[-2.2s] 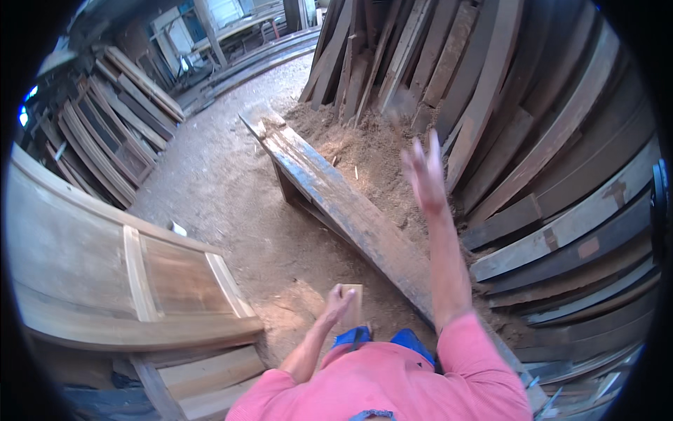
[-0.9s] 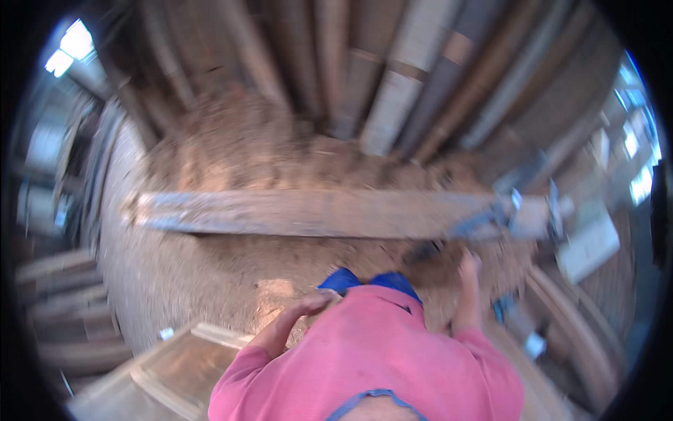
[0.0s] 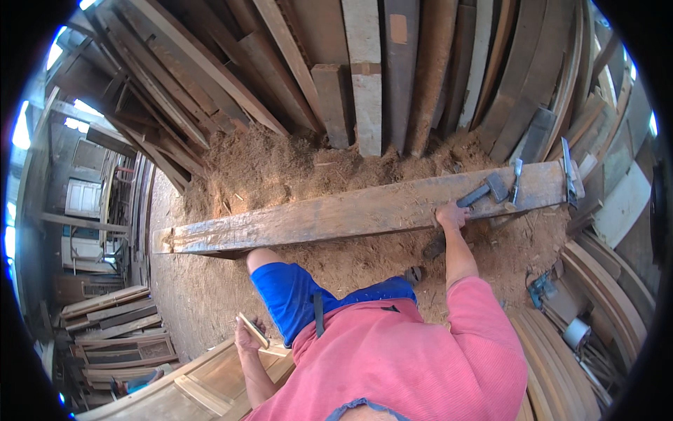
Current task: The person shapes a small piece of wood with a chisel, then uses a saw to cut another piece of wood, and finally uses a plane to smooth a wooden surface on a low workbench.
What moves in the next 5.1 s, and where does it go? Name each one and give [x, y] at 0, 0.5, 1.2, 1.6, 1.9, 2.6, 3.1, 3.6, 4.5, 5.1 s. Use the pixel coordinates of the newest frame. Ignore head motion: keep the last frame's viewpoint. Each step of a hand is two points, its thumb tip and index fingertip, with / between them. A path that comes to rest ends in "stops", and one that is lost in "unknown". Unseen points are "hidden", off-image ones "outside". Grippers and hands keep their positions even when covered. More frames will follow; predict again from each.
dark wooden mallet: [484, 191] [457, 216] [500, 229] [526, 212] [513, 195] [447, 236] [406, 254] stops
chisel with dark handle: [516, 182] [516, 182] [516, 182] [516, 182] [516, 182] [445, 227] [414, 245] stops
small flat wood block: [253, 329] [323, 278] [452, 164] [463, 168] [449, 170] [445, 160] [439, 179] [416, 199] [414, 193] [422, 184]
left hand: [237, 317]/[255, 318] [276, 248]/[287, 245] [440, 156]/[443, 156] [453, 168]/[457, 173] [442, 178]/[437, 173] [445, 172]/[449, 179] [446, 175]/[448, 178] [420, 196]/[428, 192] [416, 197]/[429, 203] [422, 188]/[430, 182]
right hand: [439, 204]/[451, 202] [439, 250]/[443, 246] [460, 264]/[483, 262] [519, 206]/[527, 213] [510, 196]/[513, 196] [437, 235]/[443, 239] [407, 250]/[410, 253] stops

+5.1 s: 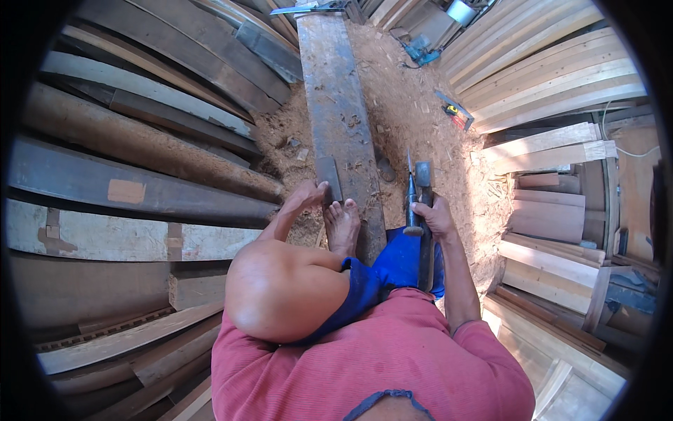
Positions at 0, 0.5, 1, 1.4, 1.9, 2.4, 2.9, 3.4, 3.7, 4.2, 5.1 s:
dark wooden mallet: [425, 207] [427, 198] [397, 170] [456, 166] [459, 181] [465, 172] [470, 170] [501, 162] [558, 140] [379, 128] [403, 144]
chisel with dark handle: [411, 197] [413, 190] [356, 150] [333, 132] [340, 136] [328, 149] [351, 178] [331, 167] [335, 172] [334, 173] [310, 144]
small flat wood block: [329, 181] [346, 188] [349, 202] stops
left hand: [328, 181]/[319, 171] [332, 187]/[323, 172] [380, 172]/[369, 136] [358, 128]/[346, 120] [355, 145]/[347, 136] [353, 144]/[342, 144] [370, 172]/[360, 168] [355, 162]/[345, 161] [357, 166]/[348, 163] [356, 168]/[351, 161] [328, 132]/[321, 138]
right hand: [413, 203]/[416, 198] [413, 190]/[411, 184] [384, 160]/[382, 172] [430, 173]/[424, 179] [433, 181]/[427, 187] [432, 175]/[429, 182] [441, 173]/[436, 180] [482, 151]/[472, 151] [567, 122]/[564, 86] [363, 144]/[372, 141] [375, 155]/[378, 155]

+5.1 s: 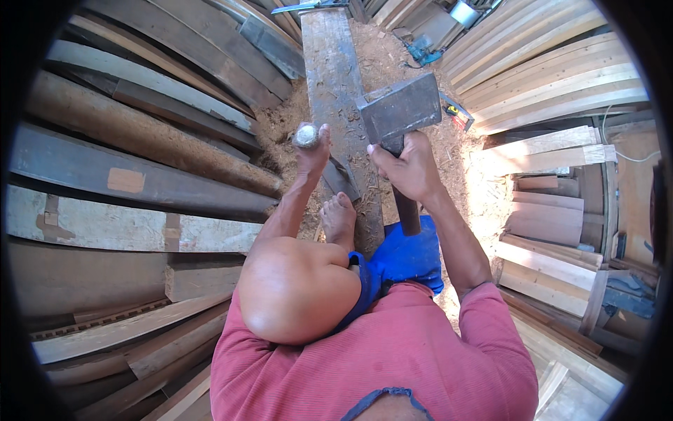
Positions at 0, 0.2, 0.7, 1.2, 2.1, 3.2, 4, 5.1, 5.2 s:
dark wooden mallet: [400, 137] [407, 142] [439, 137] [537, 73] [411, 136] [478, 136] [388, 145] [432, 129] [445, 130]
chisel with dark handle: [308, 138] [308, 147] [321, 149] [326, 159] [300, 149] [325, 165] [311, 145] [327, 168] [330, 175]
left hand: [327, 127]/[320, 132] [331, 135]/[322, 139] [343, 145]/[334, 146] [342, 155]/[334, 154] [320, 138]/[311, 141] [344, 157]/[335, 157] [333, 134]/[325, 139] [349, 160]/[338, 161] [352, 166]/[341, 166]
right hand: [372, 147]/[375, 147] [382, 156]/[380, 149] [406, 140]/[408, 146] [497, 69]/[485, 65] [385, 152]/[385, 148] [445, 127]/[450, 118] [366, 155]/[371, 158] [407, 133]/[410, 136] [418, 131]/[419, 137]

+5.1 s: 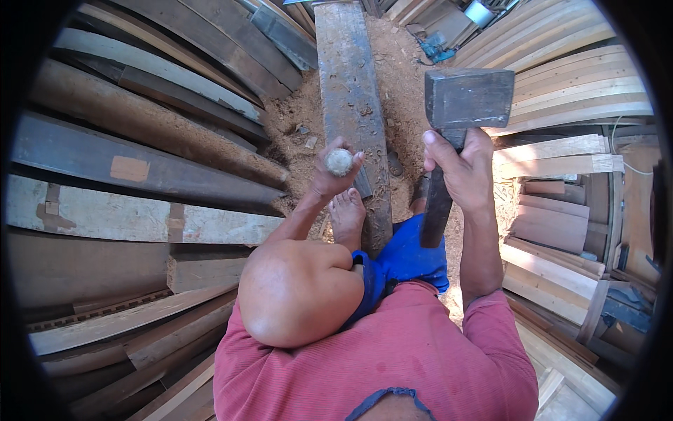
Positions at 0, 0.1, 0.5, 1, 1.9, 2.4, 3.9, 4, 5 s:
dark wooden mallet: [456, 132] [471, 133] [394, 164] [387, 180] [357, 114] stops
chisel with dark handle: [339, 163] [342, 170] [347, 180] [346, 187] [301, 152] [375, 156] [390, 169] [390, 168] [385, 164]
thin split wood strip: [340, 174] [340, 174] [340, 174] [340, 174] [340, 174] [340, 174] [378, 150] [379, 149] [323, 145]
left hand: [362, 156]/[351, 156] [364, 162]/[353, 162] [373, 174]/[366, 168] [369, 179]/[368, 170] [323, 137]/[311, 139] [343, 166]/[337, 146] [349, 157]/[348, 162] [339, 155]/[338, 159] [319, 154]/[325, 160]
right hand: [427, 133]/[430, 136] [440, 132]/[440, 138] [392, 177]/[395, 167] [383, 186]/[385, 177] [360, 127]/[365, 122] [362, 155]/[366, 154] [374, 161]/[376, 158] [378, 160]/[379, 157] [379, 143]/[369, 148]

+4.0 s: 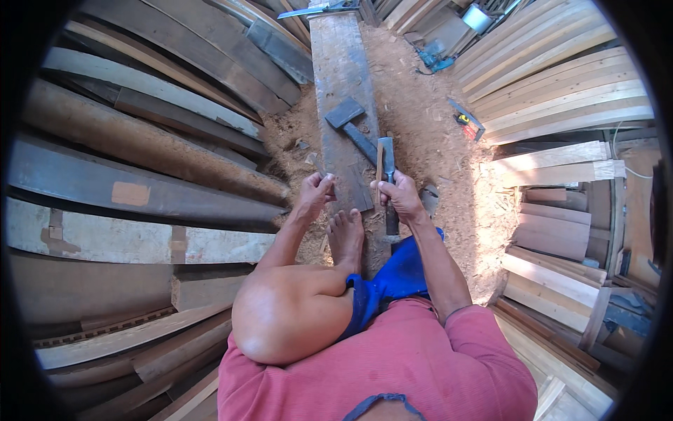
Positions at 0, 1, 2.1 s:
chisel with dark handle: [389, 192] [383, 189] [283, 353]
thin split wood strip: [379, 172] [318, 167] [210, 313]
left hand: [338, 178]/[337, 181] [317, 180]/[324, 185] [234, 299]/[251, 297]
right hand: [377, 183]/[378, 179] [378, 168]/[367, 172] [256, 337]/[255, 339]

